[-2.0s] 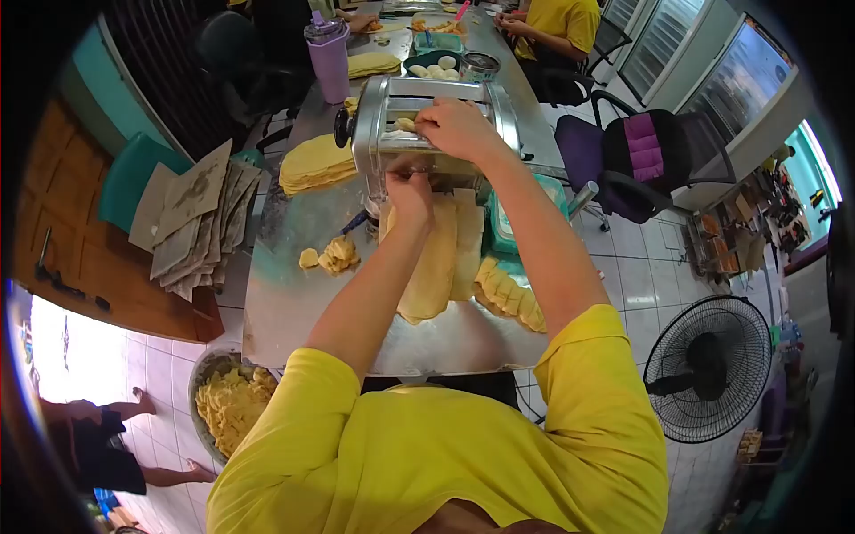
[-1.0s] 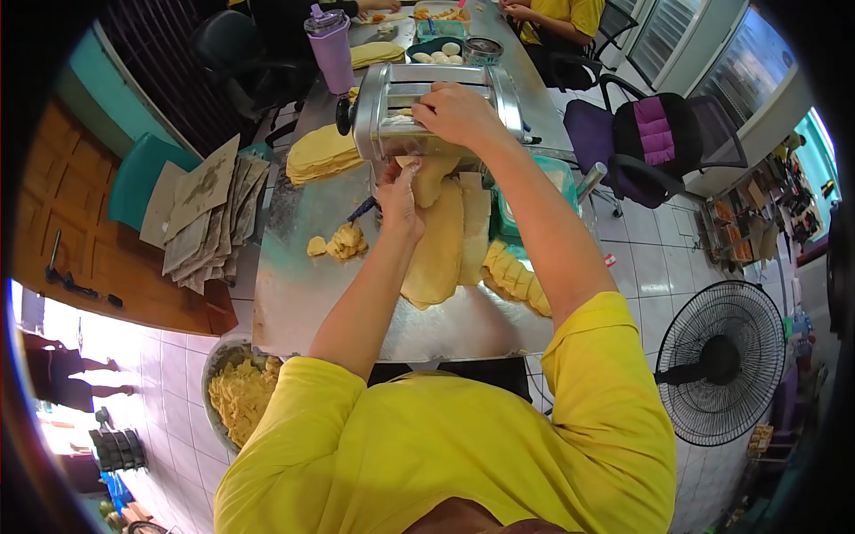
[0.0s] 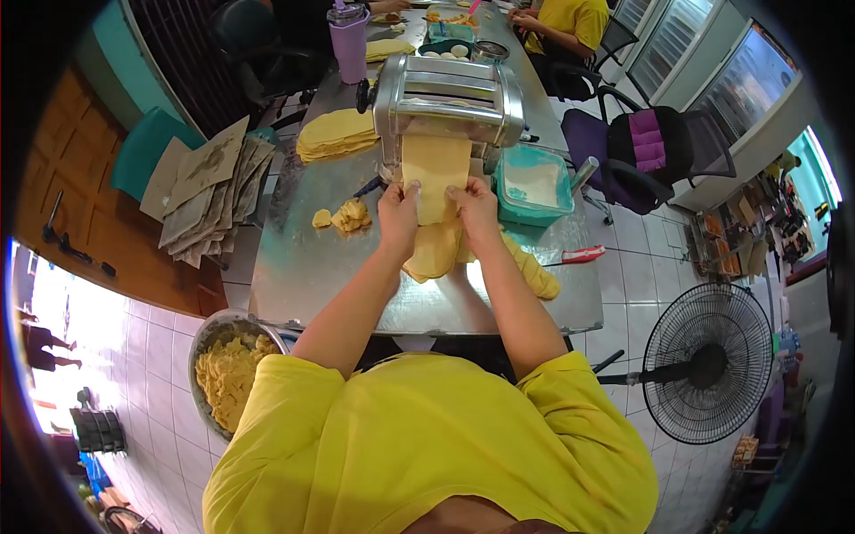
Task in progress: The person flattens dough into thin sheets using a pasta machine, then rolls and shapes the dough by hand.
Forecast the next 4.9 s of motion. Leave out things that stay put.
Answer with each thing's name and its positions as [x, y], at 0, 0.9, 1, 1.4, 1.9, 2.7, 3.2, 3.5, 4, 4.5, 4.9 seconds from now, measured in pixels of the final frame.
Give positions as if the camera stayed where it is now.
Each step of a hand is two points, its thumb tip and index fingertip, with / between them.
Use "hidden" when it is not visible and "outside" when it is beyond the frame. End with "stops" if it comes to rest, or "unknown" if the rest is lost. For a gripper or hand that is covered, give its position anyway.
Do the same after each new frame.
yellow dough sheet: [436, 176] [432, 211] stops
clump of yellow dough scraps: [351, 216] [351, 216] [351, 216] [351, 216] [351, 216] [348, 217] [349, 224] [336, 249] [325, 246] [314, 252] [314, 252]
yellow dough portion: [502, 248] [502, 248] [502, 248] [502, 248] [502, 248] [502, 248] [491, 245] [493, 244] [507, 239] [422, 277] [388, 291]
left hand: [416, 183]/[419, 182] [412, 242]/[399, 214] [407, 249]/[392, 219] [313, 215]/[302, 199] [343, 234]/[332, 228] [339, 222]/[335, 202] [354, 227]/[349, 219] [339, 249]/[340, 238] [338, 237]/[329, 235] [402, 280]/[409, 271] [390, 286]/[393, 283]
right hand: [448, 187]/[452, 181] [442, 244]/[457, 211] [437, 253]/[444, 228] [440, 257]/[442, 240] [444, 256]/[443, 241] [453, 259]/[453, 243] [487, 238]/[496, 222] [488, 247]/[496, 228] [500, 234]/[511, 223] [428, 282]/[434, 262] [401, 297]/[392, 275]

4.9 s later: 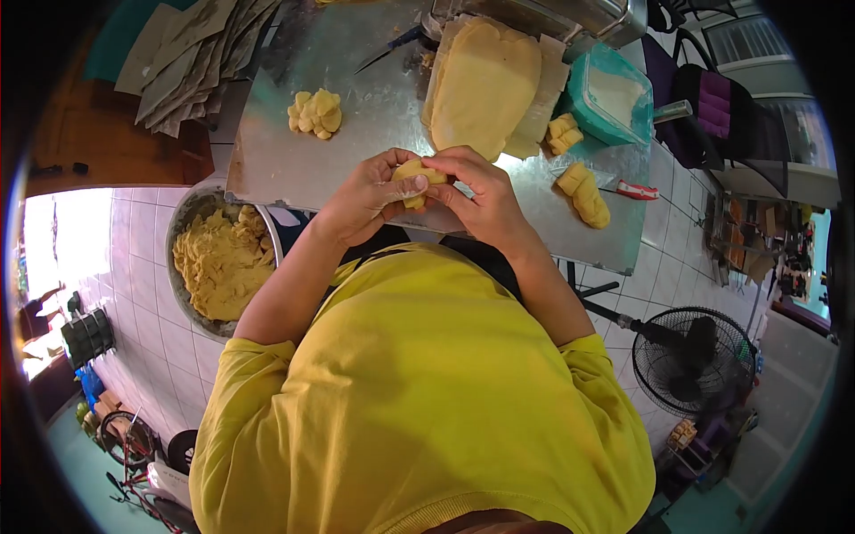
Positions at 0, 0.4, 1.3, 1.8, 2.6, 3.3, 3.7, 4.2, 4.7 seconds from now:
yellow dough portion: [417, 179] [390, 164] [397, 114] [449, 127] [604, 103] outside outside outside outside
left hand: [424, 175]/[425, 168] [404, 162]/[398, 147] [389, 124]/[384, 93] [453, 133]/[458, 126] [461, 144]/[460, 124] outside outside outside outside
right hand: [434, 190]/[429, 161] [432, 176]/[417, 156] [406, 119]/[407, 89] [462, 124]/[460, 117] [608, 107]/[605, 103] outside outside outside outside

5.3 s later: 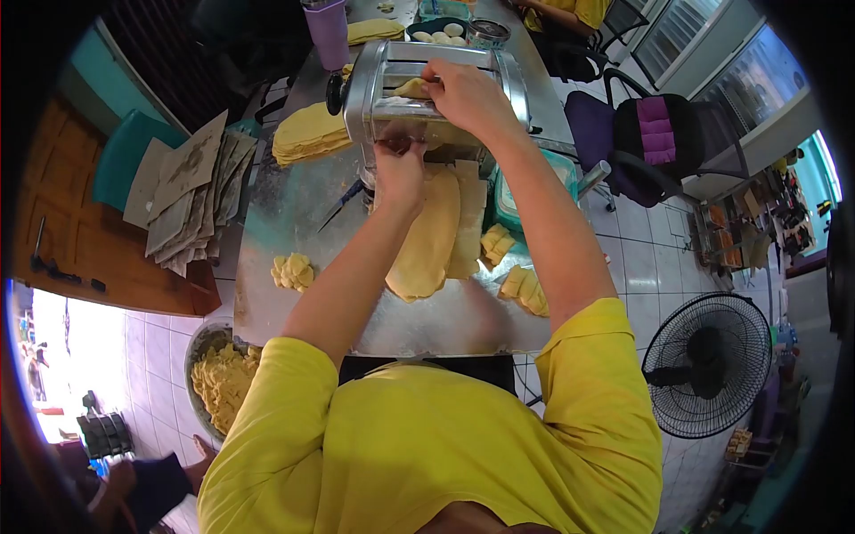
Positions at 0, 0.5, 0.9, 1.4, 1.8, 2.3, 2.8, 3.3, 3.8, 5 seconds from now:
yellow dough portion: [412, 89] [425, 144] [427, 162] [418, 169] [417, 180] [418, 199] [420, 232] stops
yellow dough portion: [498, 244] [498, 244] [498, 244] [498, 244] [498, 244] [498, 244] [498, 244] [496, 243] [457, 271] [354, 312]
left hand: [422, 142]/[405, 130] [427, 146]/[412, 129] [419, 147]/[414, 136] [412, 175]/[415, 164] [412, 192]/[416, 181] [402, 232]/[387, 195] [412, 277]/[411, 238] [408, 281]/[393, 237] [447, 269]/[447, 245] [365, 306]/[372, 299]
right hand: [430, 86]/[434, 86] [415, 86]/[419, 85] [407, 90]/[421, 91] [457, 151]/[457, 136] [440, 180]/[436, 173] [429, 230]/[451, 198] [440, 268]/[449, 241] [491, 255]/[509, 231] [459, 291]/[458, 249] [384, 320]/[364, 299]

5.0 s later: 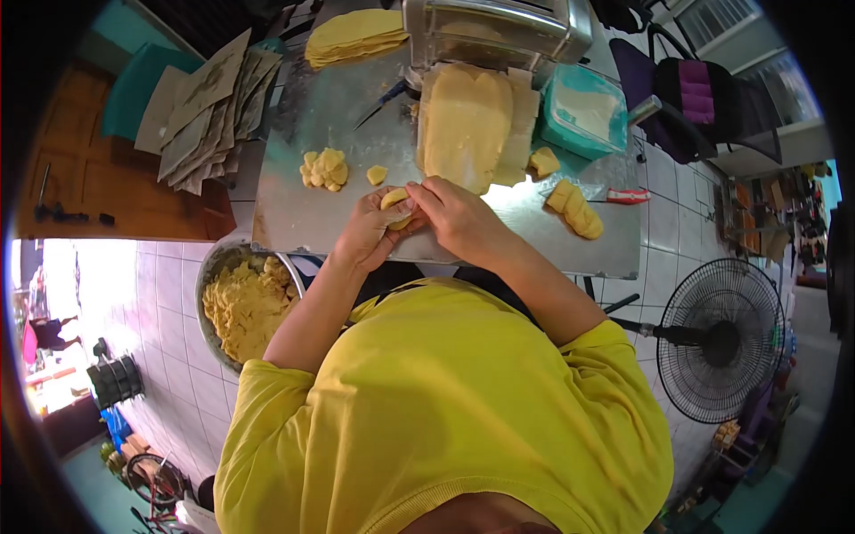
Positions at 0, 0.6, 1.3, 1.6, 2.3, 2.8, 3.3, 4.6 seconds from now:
yellow dough portion: [397, 206] [321, 198] [426, 184] [541, 124] [621, 80] outside outside outside
left hand: [409, 199]/[416, 194] [325, 191]/[332, 175] [413, 184]/[418, 184] [441, 169]/[440, 159] [435, 119]/[433, 109] outside outside [479, 43]/[465, 26]
right hand: [429, 216]/[410, 191] [393, 176]/[376, 161] [420, 175]/[421, 170] [540, 119]/[535, 122] [619, 73]/[618, 76] outside [512, 0]/outside outside

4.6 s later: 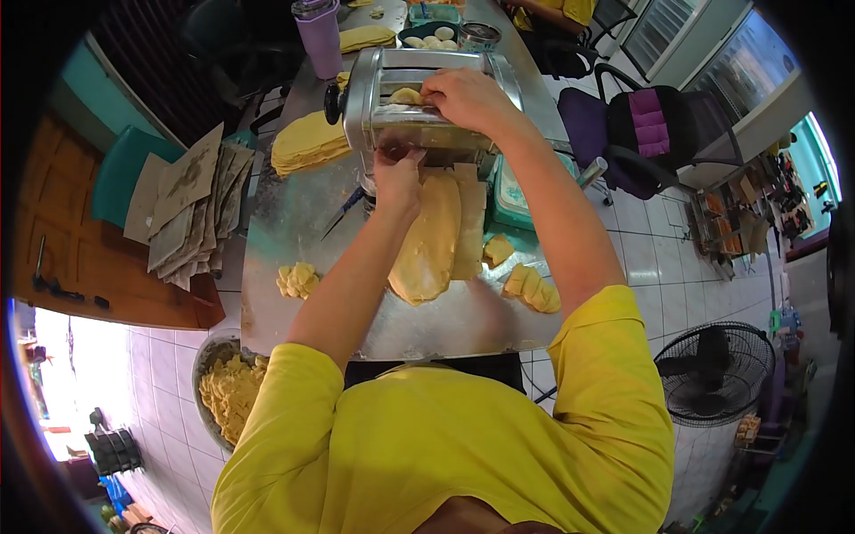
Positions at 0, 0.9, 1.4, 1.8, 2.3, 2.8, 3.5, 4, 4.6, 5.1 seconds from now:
yellow dough portion: [407, 97] [422, 154] [416, 165] [414, 175] [417, 190] [419, 223] stops
yellow dough portion: [497, 250] [497, 250] [497, 250] [497, 250] [497, 250] [497, 250] [496, 245] [406, 276] [374, 289] [323, 297]
left hand: [421, 147]/[406, 130] [403, 154]/[390, 150] [412, 161]/[410, 151] [401, 185]/[410, 173] [401, 217]/[399, 210] [406, 264]/[386, 228] [419, 305]/[418, 292] [402, 274]/[408, 267] [382, 280]/[393, 275] [332, 290]/[335, 282]
right hand: [431, 97]/[427, 92] [410, 97]/[419, 94] [423, 98]/[429, 94] [442, 175]/[446, 164] [431, 211]/[440, 201] [432, 255]/[452, 225] [496, 254]/[504, 232] [419, 294]/[415, 253] [398, 301]/[382, 272] [354, 297]/[345, 289]

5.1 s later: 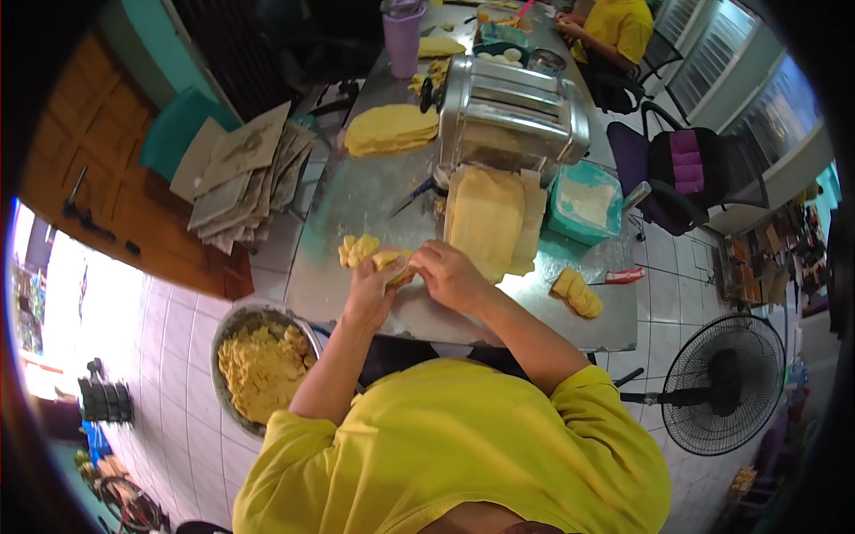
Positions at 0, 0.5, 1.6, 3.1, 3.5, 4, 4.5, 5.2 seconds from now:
yellow dough portion: [393, 264] [346, 259] [606, 193] [514, 98] [515, 101] [504, 100] [493, 99] [505, 151]
left hand: [402, 261]/[404, 255] [337, 259]/[342, 245] [447, 248]/[440, 225] [499, 103]/[513, 92] [494, 105]/[498, 97] [499, 111]/[502, 105] [496, 148]/[481, 134] [497, 147]/[492, 141]
right hand: [422, 270]/[417, 260] [403, 247]/[399, 238] [602, 194]/[603, 196] [521, 111]/[513, 102] [519, 109]/[521, 107] [517, 106]/[519, 103] [505, 101]/[511, 104] [498, 97]/[511, 97]

